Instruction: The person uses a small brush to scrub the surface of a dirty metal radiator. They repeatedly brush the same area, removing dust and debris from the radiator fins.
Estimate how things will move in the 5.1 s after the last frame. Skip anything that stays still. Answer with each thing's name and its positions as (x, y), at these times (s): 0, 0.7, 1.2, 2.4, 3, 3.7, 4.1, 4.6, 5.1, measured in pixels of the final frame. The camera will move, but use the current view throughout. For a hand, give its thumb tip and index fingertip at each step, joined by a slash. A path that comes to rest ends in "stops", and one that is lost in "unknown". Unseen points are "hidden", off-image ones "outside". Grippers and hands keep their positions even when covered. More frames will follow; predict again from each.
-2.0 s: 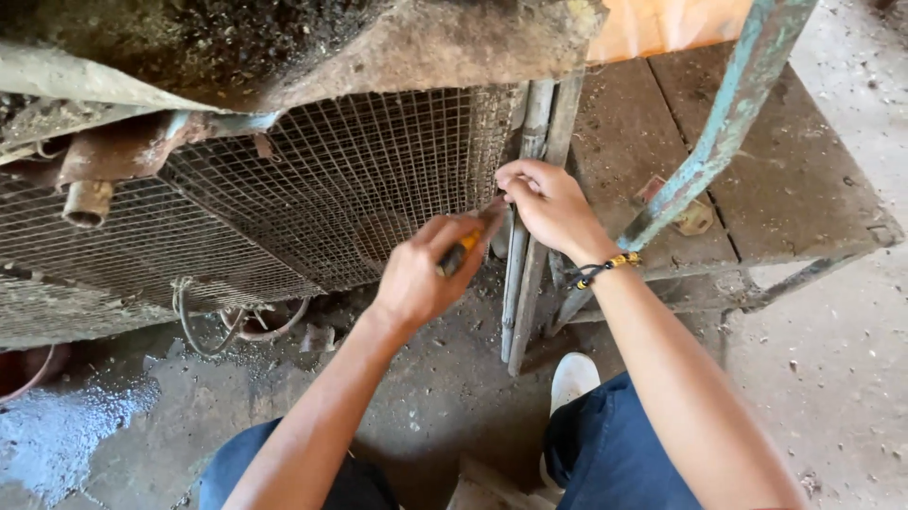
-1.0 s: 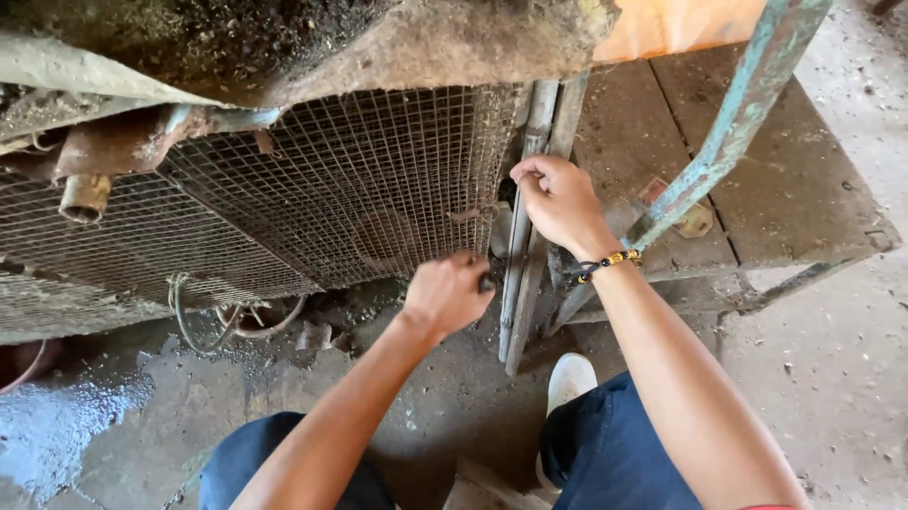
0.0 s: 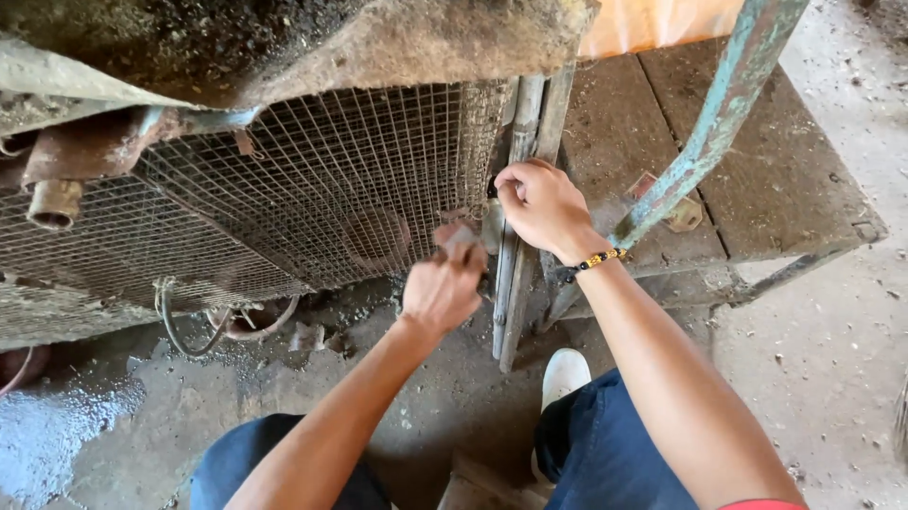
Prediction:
paintbrush with yellow and black handle: (463, 248) (437, 257) (482, 259) (384, 240) (353, 209) (320, 238) (382, 280) (384, 267) (83, 267)
left hand: (469, 278)/(475, 253) (455, 288)/(457, 261) (471, 286)/(481, 270) (393, 259)/(391, 247) (367, 216)/(367, 205) (332, 245)/(340, 236) (375, 307)/(386, 276) (379, 272)/(383, 256) (87, 246)/(81, 236)
right hand: (504, 187)/(496, 190) (505, 192)/(500, 198) (505, 194)/(500, 200) (507, 195)/(501, 200) (503, 199)/(500, 205) (499, 204)/(494, 207) (490, 206)/(487, 212) (496, 210)/(491, 214) (492, 214)/(486, 215)

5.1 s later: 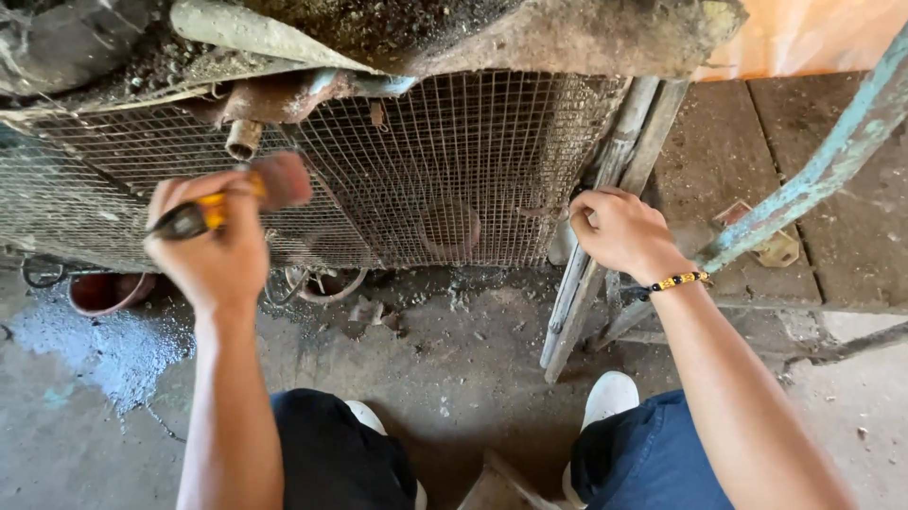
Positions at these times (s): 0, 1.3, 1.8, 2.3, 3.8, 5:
paintbrush with yellow and black handle: (231, 200) (345, 214) (413, 300) (338, 196) (383, 197) (337, 187)
left hand: (236, 183)/(236, 174) (358, 232)/(366, 228) (426, 316)/(436, 306) (372, 229)/(381, 224) (391, 204)/(401, 188) (353, 195)/(369, 176)
right hand: (574, 215)/(567, 216) (580, 215)/(576, 217) (576, 214)/(573, 219) (581, 219)/(576, 221) (495, 191)/(498, 146) (494, 190)/(493, 151)

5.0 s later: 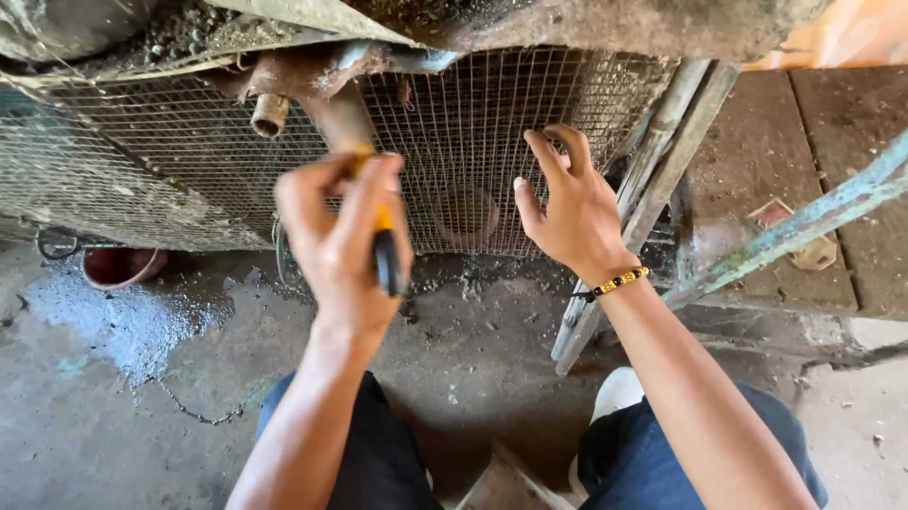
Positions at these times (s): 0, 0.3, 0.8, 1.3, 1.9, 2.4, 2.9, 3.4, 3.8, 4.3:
paintbrush with yellow and black handle: (365, 173) (423, 177) (388, 180) (400, 181) (412, 179) (408, 188) (405, 181) (443, 222) (430, 192) (438, 193)
left hand: (381, 183)/(399, 163) (442, 202)/(452, 186) (399, 193)/(410, 181) (416, 193)/(431, 170) (421, 200)/(434, 184) (415, 199)/(432, 181) (410, 197)/(423, 183) (450, 223)/(460, 214) (437, 218)/(452, 200) (450, 231)/(463, 213)

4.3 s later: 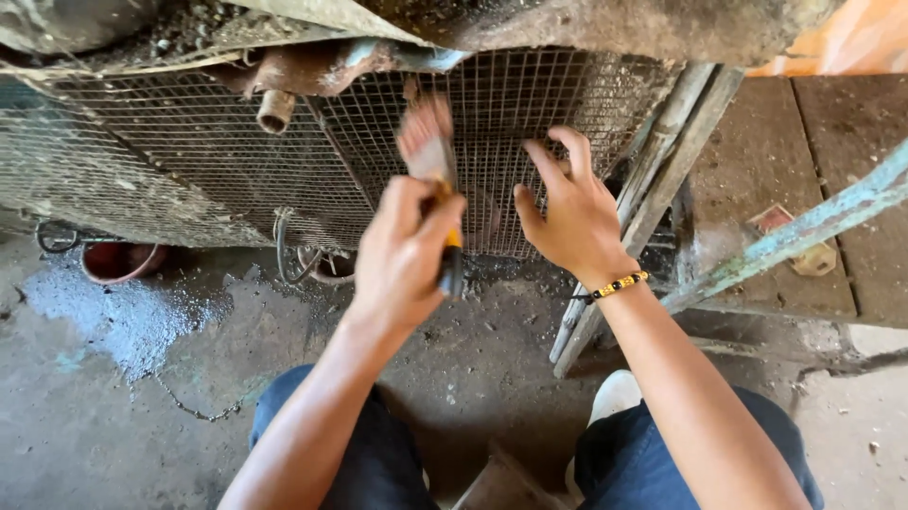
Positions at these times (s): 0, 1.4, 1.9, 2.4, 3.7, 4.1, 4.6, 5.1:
paintbrush with yellow and black handle: (441, 191) (461, 206) (469, 228) (477, 255) (502, 223) (482, 203) (380, 191) (366, 175)
left hand: (452, 230)/(465, 212) (468, 224)/(476, 215) (475, 252)/(486, 236) (477, 280)/(490, 262) (508, 251)/(519, 250) (487, 233)/(499, 219) (397, 195)/(404, 188) (379, 185)/(395, 169)
right hand: (525, 188)/(526, 146) (526, 191)/(530, 148) (527, 193)/(531, 149) (529, 196)/(530, 154) (550, 190)/(543, 136) (550, 192)/(543, 140) (548, 196)/(535, 144) (549, 195)/(535, 146)

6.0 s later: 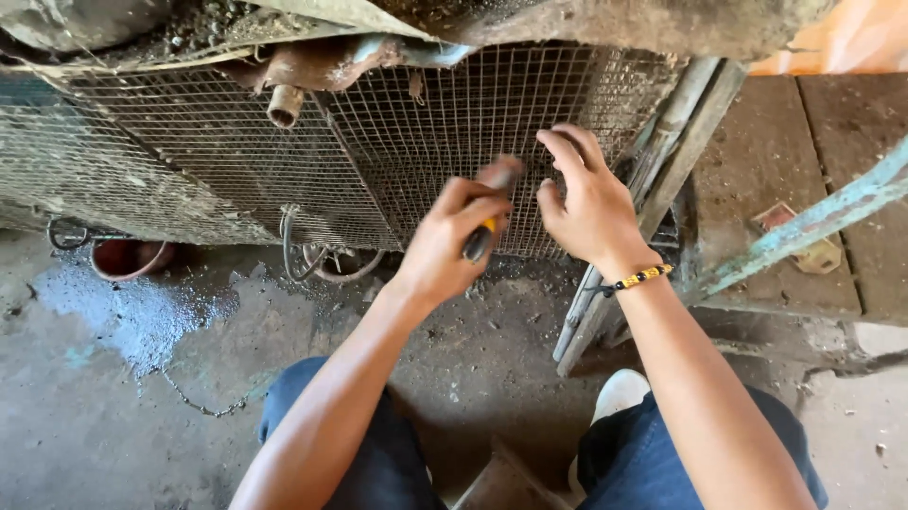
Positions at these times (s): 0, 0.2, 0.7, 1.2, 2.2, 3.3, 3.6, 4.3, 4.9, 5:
paintbrush with yellow and black handle: (490, 208) (439, 183) (469, 243) (541, 269) (570, 263) (556, 291) (554, 286) (538, 292) (509, 282) (480, 276)
left hand: (493, 218)/(504, 208) (462, 185)/(465, 176) (499, 254)/(482, 263) (525, 295)/(550, 276) (578, 286)/(577, 264) (562, 312)/(560, 293) (563, 309)/(560, 293) (549, 310)/(545, 296) (523, 298)/(521, 287) (498, 296)/(489, 276)
right hand: (555, 186)/(541, 135) (579, 173)/(564, 130) (628, 132)/(628, 173) (639, 148)/(644, 183) (624, 166)/(626, 180) (603, 207)/(596, 208) stops

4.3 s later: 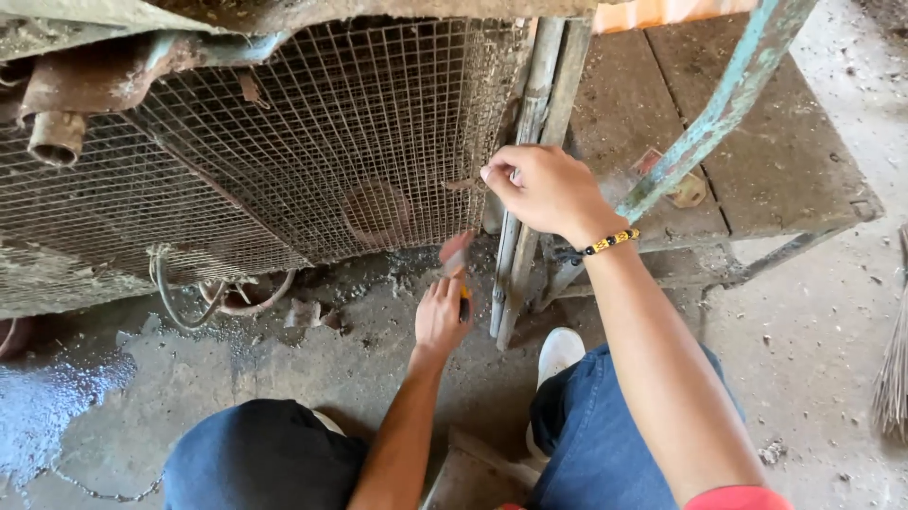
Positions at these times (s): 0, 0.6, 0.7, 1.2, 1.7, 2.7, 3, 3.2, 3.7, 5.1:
paintbrush with yellow and black handle: (458, 275) (427, 273) (397, 273) (433, 267) (422, 252) (420, 255) (429, 210) (438, 247) (431, 249) (451, 249)
left hand: (473, 291)/(465, 278) (444, 285)/(440, 275) (419, 289)/(405, 271) (450, 279)/(443, 259) (435, 274)/(418, 249) (432, 264)/(421, 245) (446, 247)/(426, 212) (450, 250)/(436, 227) (440, 262)/(429, 241) (465, 270)/(462, 249)

